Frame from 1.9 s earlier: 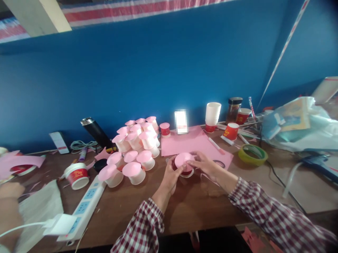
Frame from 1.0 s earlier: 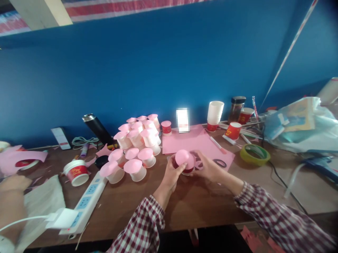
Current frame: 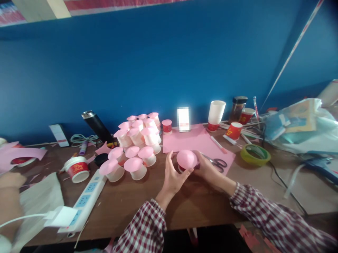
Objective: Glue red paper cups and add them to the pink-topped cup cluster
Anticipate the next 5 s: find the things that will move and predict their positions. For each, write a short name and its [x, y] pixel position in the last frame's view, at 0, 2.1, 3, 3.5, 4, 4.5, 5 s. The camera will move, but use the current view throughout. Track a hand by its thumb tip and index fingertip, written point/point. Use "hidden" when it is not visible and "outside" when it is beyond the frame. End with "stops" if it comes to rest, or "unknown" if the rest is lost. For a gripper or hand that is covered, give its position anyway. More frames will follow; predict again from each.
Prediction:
red paper cup with pink paper top: [186, 162] [169, 133] [167, 134] [167, 133] [172, 149] [175, 155] [177, 155]
left hand: [190, 168]/[173, 151] [192, 173]/[182, 158] [191, 172]/[182, 158] [190, 172]/[181, 158] [175, 157]/[162, 147] [178, 160]/[171, 150] [178, 161]/[172, 151]
right hand: [190, 169]/[189, 155] [167, 140]/[170, 134] [172, 133]/[172, 130] [165, 140]/[170, 131] [175, 157]/[174, 141] [180, 140]/[178, 144] [175, 145]/[180, 148]

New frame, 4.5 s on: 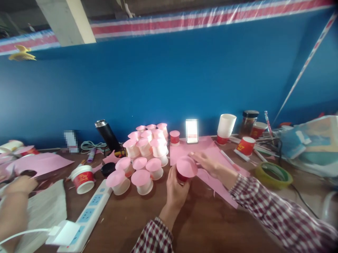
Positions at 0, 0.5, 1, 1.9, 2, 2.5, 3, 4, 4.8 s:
red paper cup with pink paper top: [185, 169] [187, 171] [184, 170] [182, 167] [182, 167] [177, 145] stops
small clear glue cap: [176, 170] [176, 170] [176, 170] [176, 170] [176, 170] [176, 170] [176, 170] [176, 170] [182, 174]
left hand: [188, 176]/[180, 164] [187, 176]/[181, 165] [187, 175]/[179, 164] [184, 173]/[173, 162] [185, 173]/[172, 161] [188, 177]/[175, 163] [190, 179]/[178, 164] [189, 178]/[179, 164] [181, 177]/[175, 167]
right hand: [190, 153]/[189, 158] [185, 159]/[190, 163] [191, 154]/[189, 153] [187, 181]/[181, 164] [186, 178]/[181, 162] [174, 153]/[177, 143] [173, 152]/[177, 144] [177, 155]/[178, 144] [218, 157]/[216, 150]

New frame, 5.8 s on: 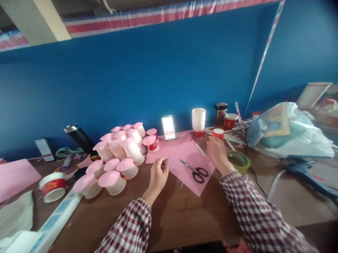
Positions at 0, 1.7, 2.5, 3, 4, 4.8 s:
white glue stick: hidden [177, 157] [171, 162] [171, 163] hidden [210, 148]
left hand: [168, 162]/[168, 160] [166, 159]/[166, 157] [163, 159]/[162, 158] [166, 161]/[166, 161] [170, 162]/[169, 160] [178, 176]/[180, 173]
right hand: [208, 142]/[207, 140] [179, 157]/[176, 155] [173, 165]/[171, 160] [174, 166]/[170, 162] [206, 146]/[208, 148] [196, 156]/[196, 155]

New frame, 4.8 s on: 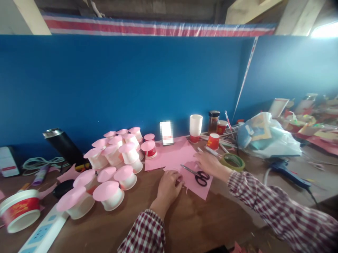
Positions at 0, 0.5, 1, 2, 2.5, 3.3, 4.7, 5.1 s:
red paper cup with white rim: hidden [195, 122] [196, 121] [166, 161] [167, 167] [165, 164] [160, 165] [165, 167]
left hand: [182, 181]/[183, 178] [180, 179]/[182, 178] [179, 179]/[182, 180] [166, 164]/[166, 161] [161, 161]/[169, 162] [162, 161]/[169, 163] [158, 160]/[163, 159] [162, 161]/[166, 161]
right hand: [197, 160]/[196, 158] [196, 120]/[193, 119] [196, 119]/[198, 122] [170, 169]/[169, 167] [177, 163]/[177, 162] [176, 170]/[175, 168] [174, 169]/[173, 165] [206, 151]/[204, 152]

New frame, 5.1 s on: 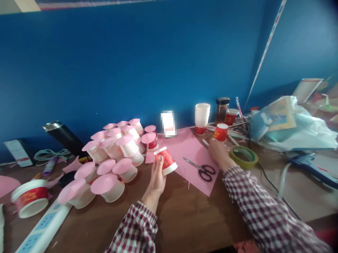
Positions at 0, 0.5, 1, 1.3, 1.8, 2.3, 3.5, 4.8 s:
red paper cup with white rim: [165, 161] [166, 165] [160, 170] stops
white glue pen: [206, 143] [191, 142] [195, 145] [200, 147] [199, 150] [203, 158] [217, 144] hidden
pink pen cap: [208, 154] [199, 154] [191, 153] [193, 155] [195, 156] hidden hidden hidden
left hand: [161, 155]/[166, 154] [173, 164]/[165, 157] [170, 171]/[153, 160] [185, 185]/[177, 173] [198, 161]/[196, 167] [206, 165]/[203, 169] [197, 162]/[194, 168] [152, 208]/[154, 206]
right hand: [212, 144]/[209, 144] [196, 145]/[192, 141] [192, 146]/[194, 143] [196, 146]/[196, 145] [197, 149]/[197, 152] [201, 141]/[200, 154] [206, 144]/[201, 141] [208, 146]/[207, 143]

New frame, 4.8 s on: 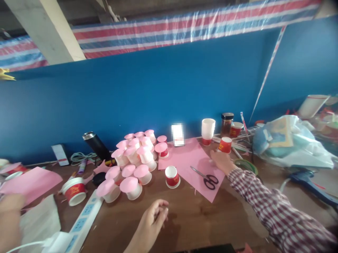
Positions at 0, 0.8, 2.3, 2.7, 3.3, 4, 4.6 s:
red paper cup with white rim: [172, 177] [171, 178] [173, 161] [174, 163] [176, 162] stops
white glue pen: hidden [206, 173] [193, 168] stops
left hand: [167, 206]/[167, 206] [173, 185]/[163, 173] [168, 159]/[173, 159] [168, 158]/[177, 162] [170, 158]/[177, 161] [172, 159]/[176, 161] [173, 160]/[177, 160]
right hand: [213, 157]/[212, 155] [205, 171]/[199, 169] [187, 167]/[185, 166] [185, 165]/[184, 166] [185, 167]/[183, 166] stops

